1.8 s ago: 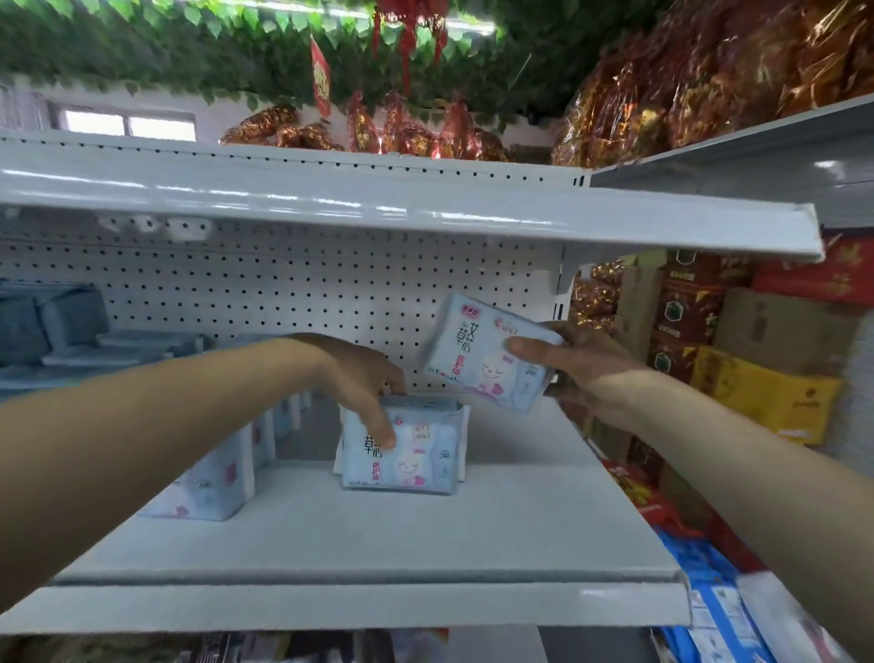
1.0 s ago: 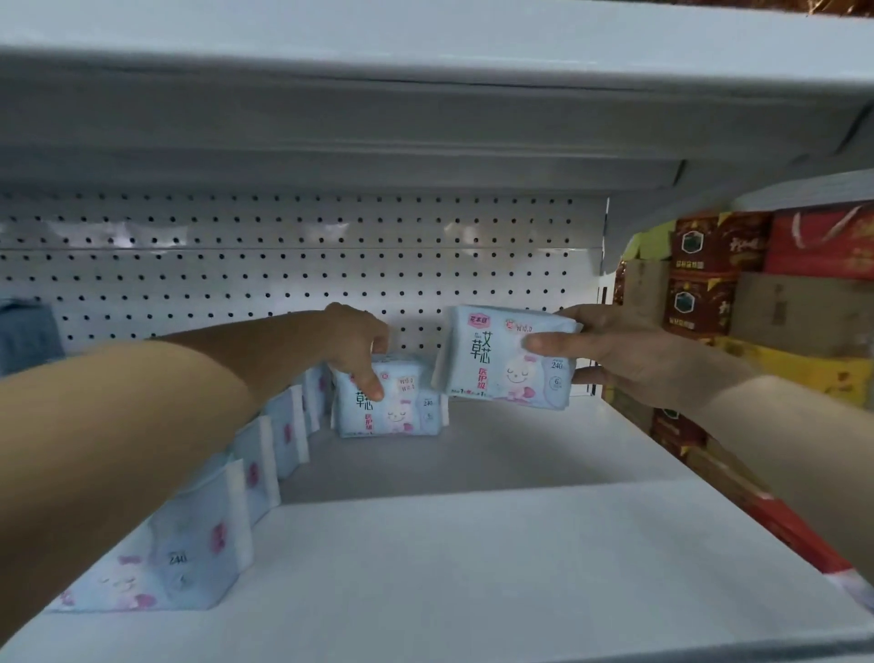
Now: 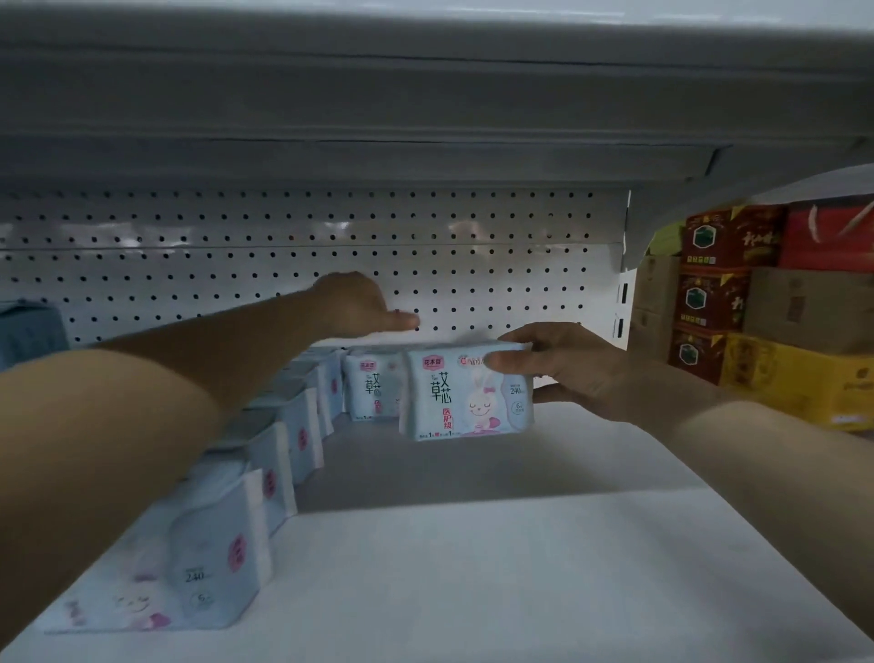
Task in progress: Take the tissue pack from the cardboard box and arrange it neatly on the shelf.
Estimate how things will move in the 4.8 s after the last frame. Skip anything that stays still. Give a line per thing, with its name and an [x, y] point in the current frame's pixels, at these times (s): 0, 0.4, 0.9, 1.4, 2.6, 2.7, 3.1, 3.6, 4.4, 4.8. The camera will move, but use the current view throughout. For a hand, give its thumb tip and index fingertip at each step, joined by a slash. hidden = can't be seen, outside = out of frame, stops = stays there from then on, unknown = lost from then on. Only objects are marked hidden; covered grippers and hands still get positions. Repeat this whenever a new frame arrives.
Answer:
light blue tissue pack: [467, 391] [403, 409] [395, 404] [391, 393] stops
left hand: [429, 320]/[372, 331] [391, 402]/[378, 377] [387, 397]/[365, 356] [365, 371]/[366, 299] unknown
right hand: [492, 361]/[495, 357] [426, 395]/[443, 371] [415, 383]/[436, 356] [445, 368]/[468, 306] unknown

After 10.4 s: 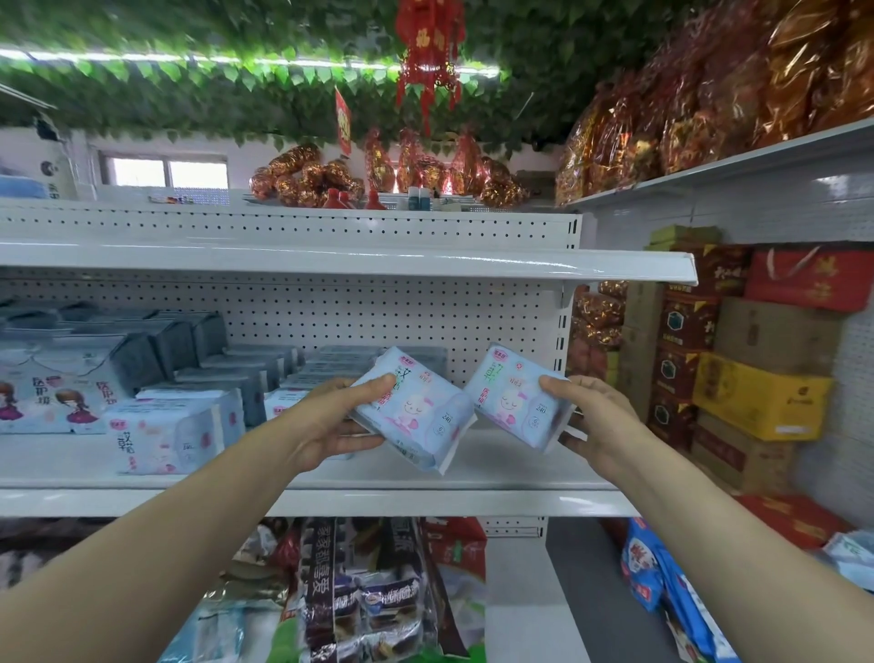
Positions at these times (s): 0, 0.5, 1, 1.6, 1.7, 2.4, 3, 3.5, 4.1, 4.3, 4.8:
light blue tissue pack: [414, 409] [410, 418] [435, 400] [428, 394] [422, 400] [405, 390] [405, 369] [405, 369] [405, 369] [405, 369] hidden
light blue tissue pack: [519, 396] [528, 397] [531, 375] [502, 368] [491, 372] [427, 380] [369, 386] [341, 399] [343, 405] [345, 404] [369, 391]
light blue tissue pack: [164, 433] [164, 433] [164, 433] [164, 433] [164, 433] [164, 433] [164, 433] [164, 433] [172, 434] [173, 442] [349, 422]
left hand: [397, 383]/[382, 394] [404, 412]/[390, 386] [427, 401]/[403, 389] [428, 392]/[420, 362] [425, 394]/[419, 367] [408, 389]/[402, 362] [367, 358]/[355, 336] [232, 391]/[225, 377] [161, 445]/[187, 397] [175, 445]/[196, 405] [347, 422]/[359, 391]
right hand: [538, 383]/[562, 386] [548, 381]/[571, 386] [549, 377]/[574, 378] [538, 377]/[548, 367] [534, 381]/[541, 370] [493, 391]/[497, 373] [432, 402]/[434, 379] [425, 403]/[426, 376] [427, 400]/[430, 377] [423, 401]/[428, 378] [427, 369]/[429, 372]

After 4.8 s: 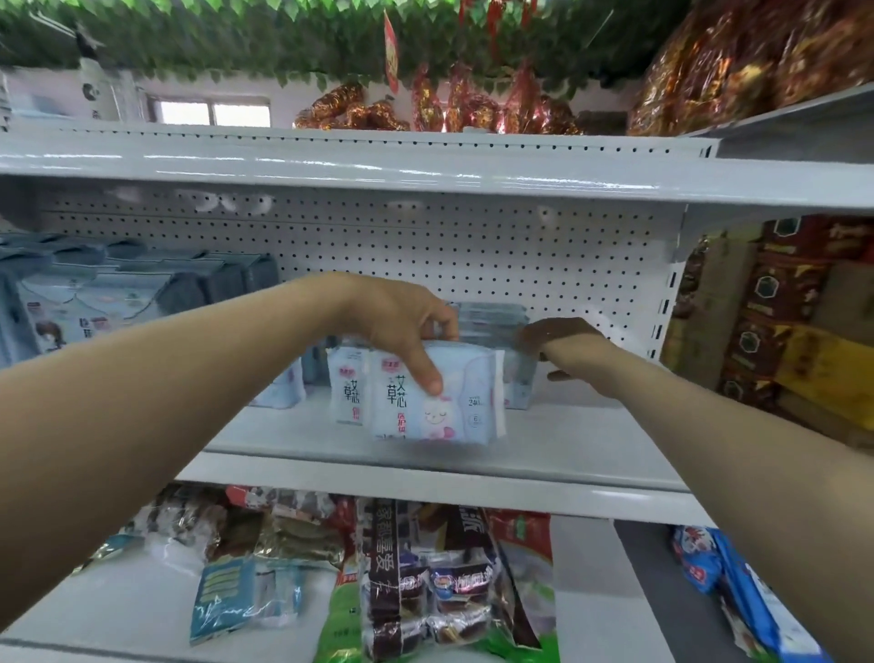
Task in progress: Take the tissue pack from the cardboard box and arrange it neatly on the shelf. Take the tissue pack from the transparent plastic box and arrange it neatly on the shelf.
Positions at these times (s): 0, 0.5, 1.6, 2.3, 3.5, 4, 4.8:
light blue tissue pack: [434, 392] [497, 396] stops
left hand: [434, 393]/[446, 355] [512, 398]/[506, 352] [415, 367]/[409, 318] [372, 403]/[365, 316] outside outside outside
right hand: [518, 330]/[518, 334] [529, 335]/[530, 337] [498, 381]/[523, 333] [535, 410]/[534, 323] outside outside outside

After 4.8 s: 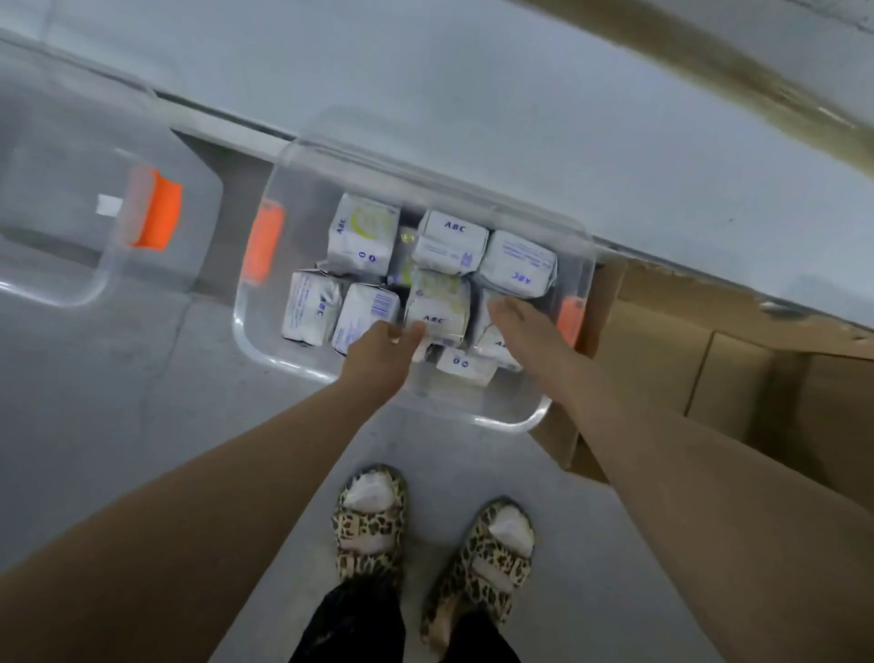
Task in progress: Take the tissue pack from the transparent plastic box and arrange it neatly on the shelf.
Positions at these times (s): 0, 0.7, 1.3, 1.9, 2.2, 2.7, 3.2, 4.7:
white and yellow ABC tissue pack: [438, 305] [430, 303] [437, 303] [445, 330] [465, 306] hidden hidden hidden
white and yellow ABC tissue pack: [497, 332] [470, 357] [528, 313] [570, 337] [696, 332] hidden hidden hidden
left hand: [423, 319]/[402, 337] [399, 302]/[399, 314] [440, 293]/[405, 311] [460, 310]/[427, 331] [516, 305]/[440, 313] unknown
right hand: [486, 295]/[496, 297] [457, 347]/[493, 331] [535, 298]/[549, 289] [577, 340]/[592, 345] [732, 338]/[702, 341] unknown

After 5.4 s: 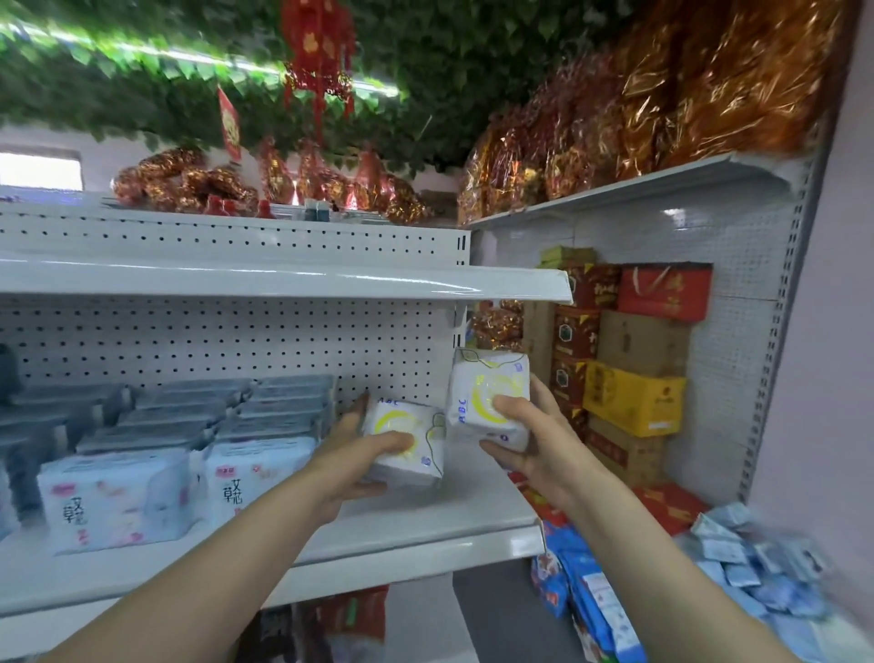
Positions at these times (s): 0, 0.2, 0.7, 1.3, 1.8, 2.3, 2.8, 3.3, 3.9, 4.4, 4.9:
white and yellow ABC tissue pack: [406, 439] [410, 419] [419, 417] [382, 386] [370, 405] [361, 403] [342, 403] [322, 404] [323, 403] [313, 400] [313, 400]
white and yellow ABC tissue pack: [489, 396] [501, 397] [491, 396] [454, 387] [427, 402] [414, 401] [389, 401] [370, 402] stops
left hand: [410, 437]/[379, 399] [420, 421]/[383, 394] [421, 426]/[396, 412] [382, 396]/[378, 365] [369, 412]/[363, 379] [359, 414]/[352, 380] [335, 417]/[327, 382] [313, 420]/[307, 383] [322, 407]/[305, 372] [293, 389]/[261, 380] [299, 401]/[268, 399]
right hand: [490, 402]/[506, 367] [503, 401]/[516, 361] [501, 399]/[509, 402] [454, 407]/[469, 376] [444, 418]/[441, 383] [422, 411]/[427, 382] [395, 413]/[404, 373] [374, 413]/[389, 373] [375, 400]/[396, 368] [383, 379]/[396, 366] [374, 384]/[386, 379]

